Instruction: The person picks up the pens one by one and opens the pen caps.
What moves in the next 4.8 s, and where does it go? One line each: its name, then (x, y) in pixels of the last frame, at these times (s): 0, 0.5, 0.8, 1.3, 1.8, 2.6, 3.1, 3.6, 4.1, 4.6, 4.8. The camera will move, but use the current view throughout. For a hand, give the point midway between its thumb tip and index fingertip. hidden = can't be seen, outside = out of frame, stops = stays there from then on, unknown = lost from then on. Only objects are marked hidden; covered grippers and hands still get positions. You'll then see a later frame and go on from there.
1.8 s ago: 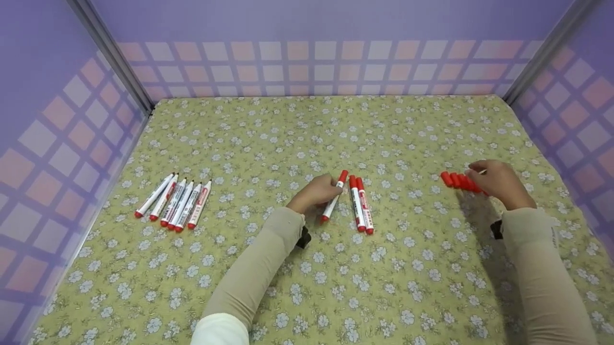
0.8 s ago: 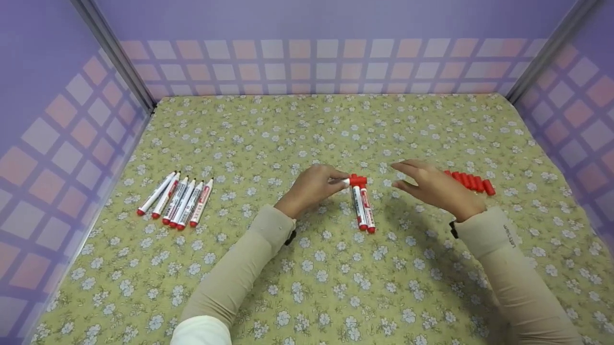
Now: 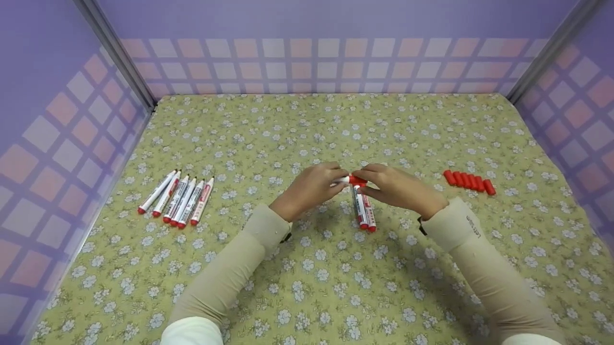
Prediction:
white marker with red end: (341, 181) (343, 184) (345, 188) (343, 188) (340, 186) (303, 179) (265, 174) (234, 182) (219, 199) (219, 185) (219, 185)
red marker cap: (357, 180) (352, 185) (353, 189) (355, 188) (356, 186) (361, 184) (363, 187) stops
left hand: (346, 178) (344, 182) (346, 185) (346, 188) (343, 184) (305, 174) (267, 171) (238, 181) (221, 184) (212, 187) (213, 186)
right hand: (353, 182) (348, 188) (350, 190) (351, 184) (349, 184) (357, 186) (359, 189) (360, 191) (361, 192) stops

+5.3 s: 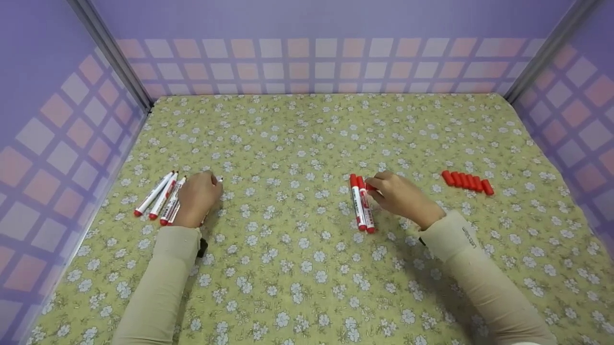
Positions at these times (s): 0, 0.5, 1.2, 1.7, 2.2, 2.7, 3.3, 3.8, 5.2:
white marker with red end: (220, 181) (215, 190) (209, 202) stops
red marker cap: (369, 187) (391, 173) (436, 166) (459, 168) (478, 169) (493, 174) (492, 183) stops
left hand: (214, 183) (240, 175) (295, 179) (329, 184) (344, 187) (348, 189) (352, 194) stops
right hand: (363, 187) (384, 173) (428, 162) (452, 164) (470, 163) (484, 171) (487, 181) (485, 186) (485, 188)

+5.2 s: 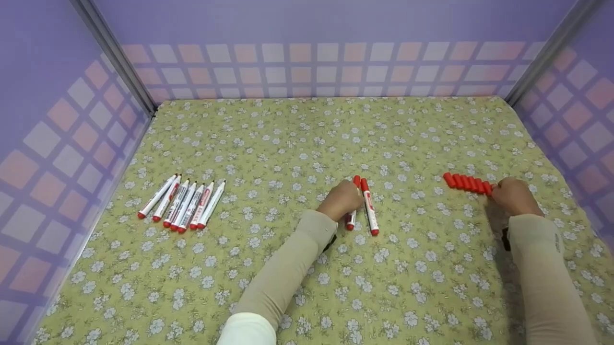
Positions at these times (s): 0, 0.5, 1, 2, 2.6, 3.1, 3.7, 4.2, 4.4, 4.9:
white marker with red end: (352, 213) (353, 207) (350, 204) (351, 192) (349, 196) (348, 200) (348, 201) (348, 202) (346, 201) (333, 196)
red marker cap: (357, 181) (355, 178) (353, 175) (368, 187) (362, 194) (358, 199) (357, 200) (357, 202) (358, 202) (362, 199)
left hand: (356, 199) (354, 193) (345, 191) (356, 188) (355, 193) (350, 198) (351, 199) (351, 201) (350, 201) (335, 195)
right hand: (487, 190) (487, 181) (464, 165) (390, 170) (356, 192) (353, 201) (355, 201) (355, 202) (357, 200) (360, 200)

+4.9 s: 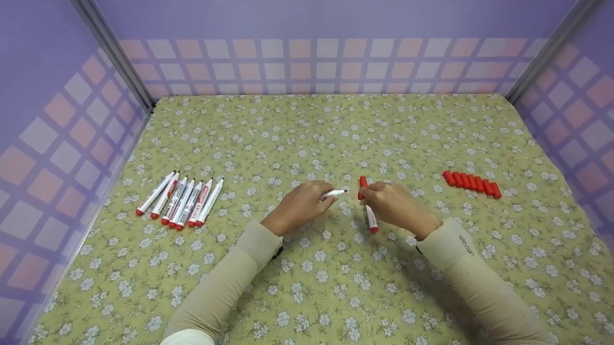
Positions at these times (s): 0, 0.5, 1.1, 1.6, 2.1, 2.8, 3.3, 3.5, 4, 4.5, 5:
white marker with red end: (332, 194) (299, 179) (260, 176) (237, 181) (230, 183) (231, 184) (227, 192) (226, 194) (222, 202) stops
red marker cap: (361, 196) (359, 199) (359, 202) (358, 203) (357, 204) (358, 205) (370, 191) (380, 183) (409, 173) (430, 171) (436, 177)
left hand: (334, 193) (303, 176) (260, 171) (233, 178) (220, 187) (223, 184) (243, 175) (255, 176) (296, 185) (330, 192) (352, 195)
right hand: (358, 197) (356, 201) (357, 205) (357, 207) (355, 208) (356, 209) (364, 192) (374, 184) (401, 172) (422, 171) (428, 175)

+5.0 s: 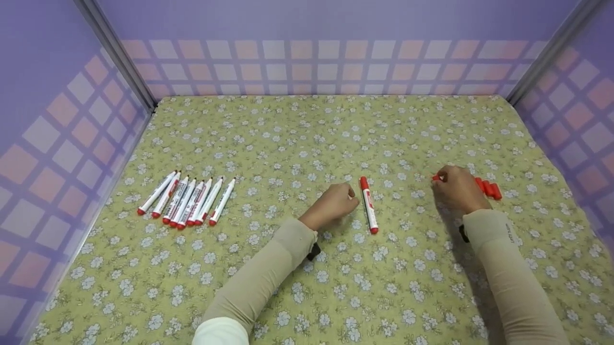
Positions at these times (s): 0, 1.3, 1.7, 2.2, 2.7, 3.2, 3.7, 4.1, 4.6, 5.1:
white marker with red label: (369, 208) (370, 209) (367, 209) (365, 207) (360, 202) (352, 191) (356, 181) (353, 182) (347, 186) (345, 188)
red marker cap: (365, 183) (364, 182) (362, 181) (361, 180) (357, 174) (364, 165) (367, 173) (367, 182) (359, 189) (355, 193)
left hand: (353, 195) (363, 197) (361, 196) (359, 194) (354, 188) (355, 176) (355, 181) (352, 182) (350, 187) (348, 189)
right hand: (428, 176) (434, 179) (433, 180) (435, 177) (437, 170) (415, 167) (379, 173) (363, 179) (353, 192) (351, 193)

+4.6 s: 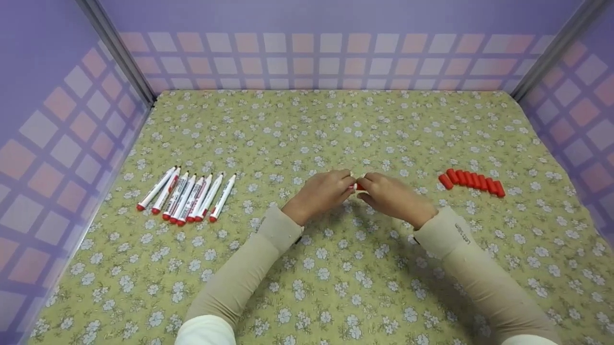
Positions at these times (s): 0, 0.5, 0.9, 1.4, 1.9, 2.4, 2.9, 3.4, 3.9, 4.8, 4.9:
white marker with red label: (352, 186) (351, 190) (348, 192) (348, 192) (347, 189) (339, 186) (321, 178) (291, 172) (263, 175) (238, 179) (237, 179)
left hand: (352, 183) (350, 186) (349, 190) (349, 191) (347, 190) (338, 186) (321, 178) (292, 170) (261, 173) (229, 180) (229, 180)

